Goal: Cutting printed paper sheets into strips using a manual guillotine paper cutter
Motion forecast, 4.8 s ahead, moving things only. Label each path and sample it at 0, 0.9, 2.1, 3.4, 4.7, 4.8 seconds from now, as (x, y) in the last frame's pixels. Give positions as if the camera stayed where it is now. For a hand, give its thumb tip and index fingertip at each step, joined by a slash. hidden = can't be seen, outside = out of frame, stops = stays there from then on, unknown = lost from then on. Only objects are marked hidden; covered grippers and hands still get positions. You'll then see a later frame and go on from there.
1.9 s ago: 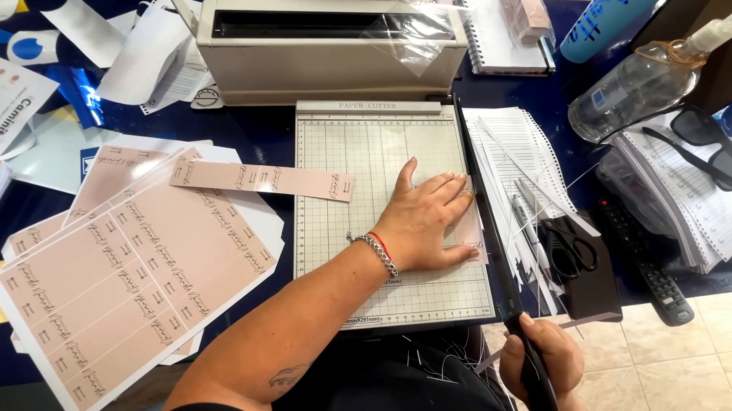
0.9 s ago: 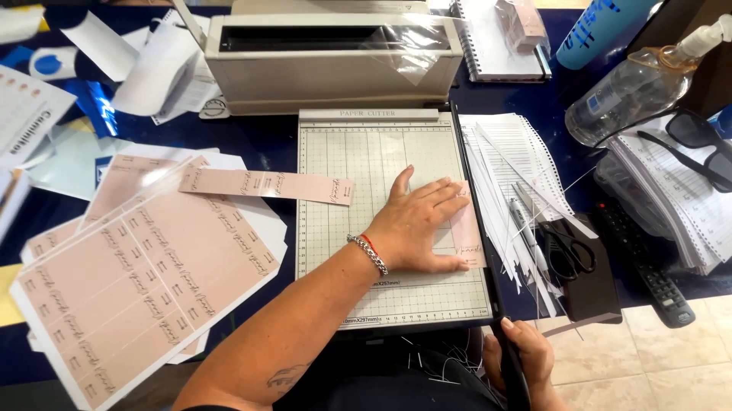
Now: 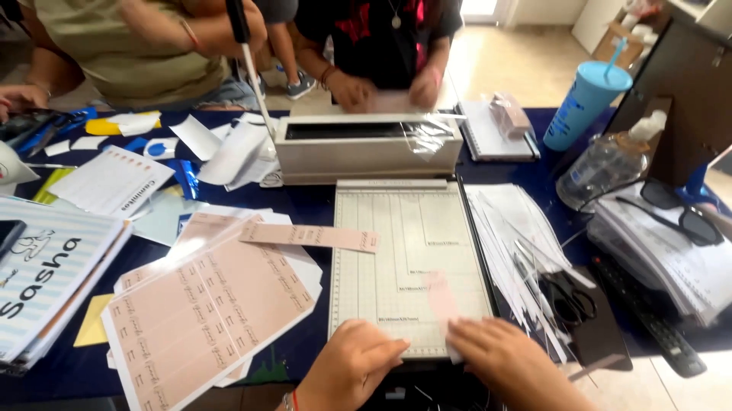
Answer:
black paper cutter blade arm: (485, 280) (485, 280) (528, 296) (548, 257) (546, 270) (541, 275)
short pink printed label: (441, 303) (467, 172) hidden hidden hidden hidden
pink printed paper strip: (310, 236) (309, 233) (393, 283) (403, 289) stops
left hand: (403, 364)/(406, 351) (295, 254)/(317, 222) (413, 342)/(395, 290) (472, 231)/(474, 228) (429, 341)/(416, 294) (436, 342)/(415, 289)
right hand: (473, 375)/(445, 337) (495, 167)/(477, 157) (538, 372)/(571, 342) (579, 289)/(599, 263) (564, 302)/(591, 291) (554, 312)/(588, 301)

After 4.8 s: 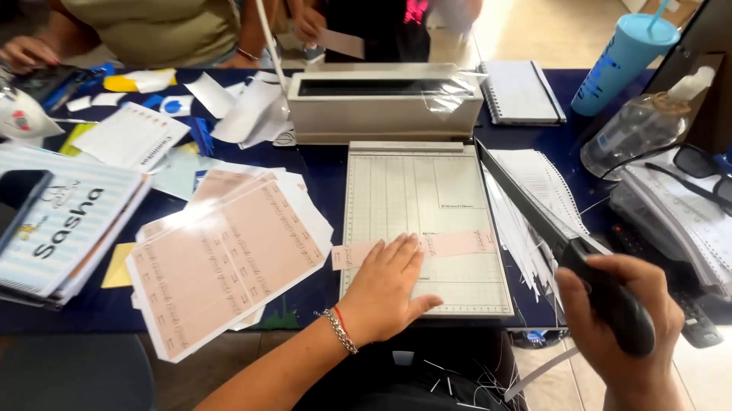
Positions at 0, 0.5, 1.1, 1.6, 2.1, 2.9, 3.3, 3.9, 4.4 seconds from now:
black paper cutter blade arm: (555, 237) (532, 257) (516, 261) stops
pink printed paper strip: (413, 248) (473, 239) (491, 233) (491, 233) (492, 233) (492, 231) (493, 233) (486, 230) (467, 224)
left hand: (443, 299)/(425, 249) (488, 277)/(471, 234) (496, 272)/(493, 230) (498, 273)/(493, 227) (497, 273)/(493, 227) (499, 273)/(494, 229) (497, 272)/(494, 227) (498, 271)/(494, 227) (446, 228)/(442, 178)
right hand: (565, 273)/(603, 263) (546, 305)/(555, 292) (533, 321)/(539, 311) (530, 325)/(537, 316) (530, 327)/(538, 318) (528, 332)/(536, 319) (534, 324)/(539, 314) (529, 332)/(536, 320) (528, 328)/(536, 314)

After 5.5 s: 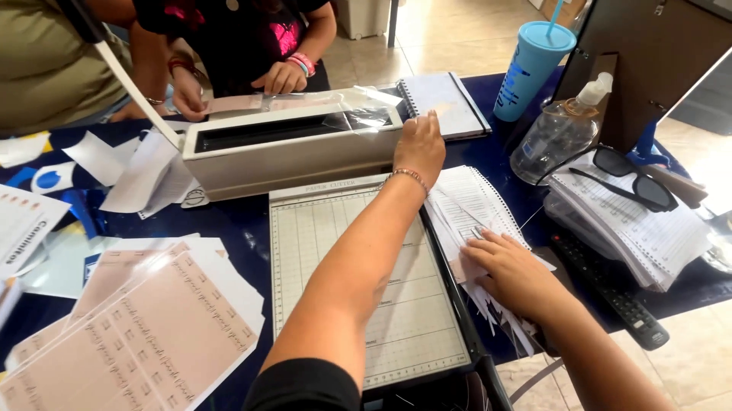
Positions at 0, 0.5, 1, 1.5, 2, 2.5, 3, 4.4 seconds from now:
short pink printed label: (469, 266) (455, 258) (404, 273) (419, 279) (429, 279) stops
left hand: (428, 150)/(433, 137) (467, 233)/(471, 202) (413, 276)/(394, 269) (419, 287)/(417, 250) (435, 296)/(429, 255) (435, 296)/(428, 254) (436, 297)/(429, 256) (446, 306)/(430, 256)
right hand: (479, 284)/(465, 253) (485, 256)/(463, 242) (496, 333)/(493, 295) (488, 368)/(499, 348) (485, 367)/(496, 355) (483, 370)/(495, 355) (487, 374)/(500, 358) (489, 379)/(499, 365)

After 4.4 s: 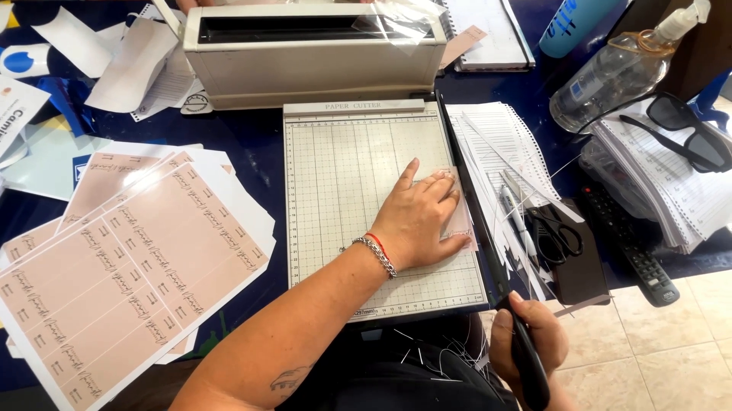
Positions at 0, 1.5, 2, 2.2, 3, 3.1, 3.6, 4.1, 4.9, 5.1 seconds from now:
black paper cutter blade arm: (485, 245) (486, 239) (484, 233) (484, 234) (481, 236) (481, 236) (481, 236) (575, 194) (417, 172) (417, 172)
short pink printed label: (460, 215) (405, 231) (393, 218) (396, 219) (512, 190) (500, 75) (450, 78) stops
left hand: (471, 240)/(459, 189) (418, 295)/(390, 227) (404, 284)/(345, 203) (410, 300)/(358, 204) (380, 287)/(382, 263) (350, 284)/(349, 264) (319, 300)/(317, 281) (443, 161)/(439, 149) (536, 331)/(570, 310) (428, 332)/(462, 309)
right hand: (505, 313)/(517, 302) (508, 313)/(522, 299) (502, 315)/(520, 301) (494, 317)/(519, 298) (508, 206)/(493, 202) (533, 94)/(524, 80) (536, 254)/(509, 201) (616, 236)/(652, 188) (563, 251)/(578, 200) unknown

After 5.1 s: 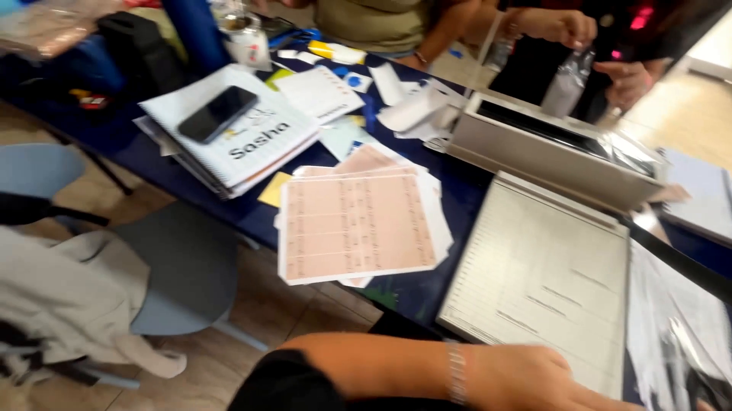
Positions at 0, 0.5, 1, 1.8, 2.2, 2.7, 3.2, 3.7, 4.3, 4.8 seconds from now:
black paper cutter blade arm: (692, 268) (692, 268) (692, 268) (692, 268) outside outside (717, 334) (714, 334) (711, 329) (713, 328)
pink printed sheet with white border: (359, 227) (354, 226) (380, 198) (541, 293) (551, 280) (549, 277) (546, 272) stops
left hand: outside (309, 277)/(329, 265) (319, 246)/(335, 237) (571, 340)/(575, 285) (632, 350)/(631, 276) (627, 346)/(626, 271) (626, 341)/(626, 268) stops

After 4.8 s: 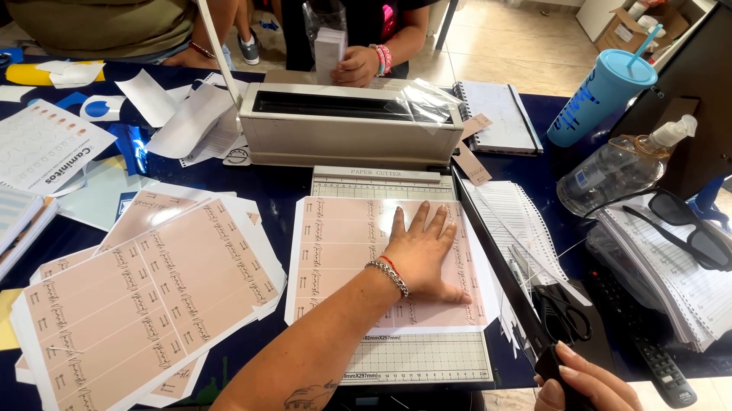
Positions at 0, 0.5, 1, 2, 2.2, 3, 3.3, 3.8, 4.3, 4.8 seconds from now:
black paper cutter blade arm: (517, 299) (523, 309) (524, 312) (489, 335) (497, 336) (570, 312) (560, 317) (536, 314) (529, 314) (527, 316)
pink printed sheet with white border: (387, 265) (390, 264) (389, 263) (390, 265) (389, 265) (364, 306) (391, 280) (398, 269) stops
left hand: (472, 303)/(455, 223) (475, 310)/(457, 223) (473, 312)/(456, 225) (473, 315)/(462, 230) (475, 315)/(464, 229) (406, 315)/(418, 275) (459, 311)/(456, 245) (473, 314)/(467, 231) stops
right hand: (554, 377)/(571, 374) (549, 380)/(569, 377) (551, 381)/(568, 377) (497, 403)/(511, 410) (506, 400)/(521, 407) (595, 332)/(608, 334) (582, 343)/(591, 339) (558, 364)/(569, 364) (549, 374)/(558, 375) (544, 377)/(553, 377)

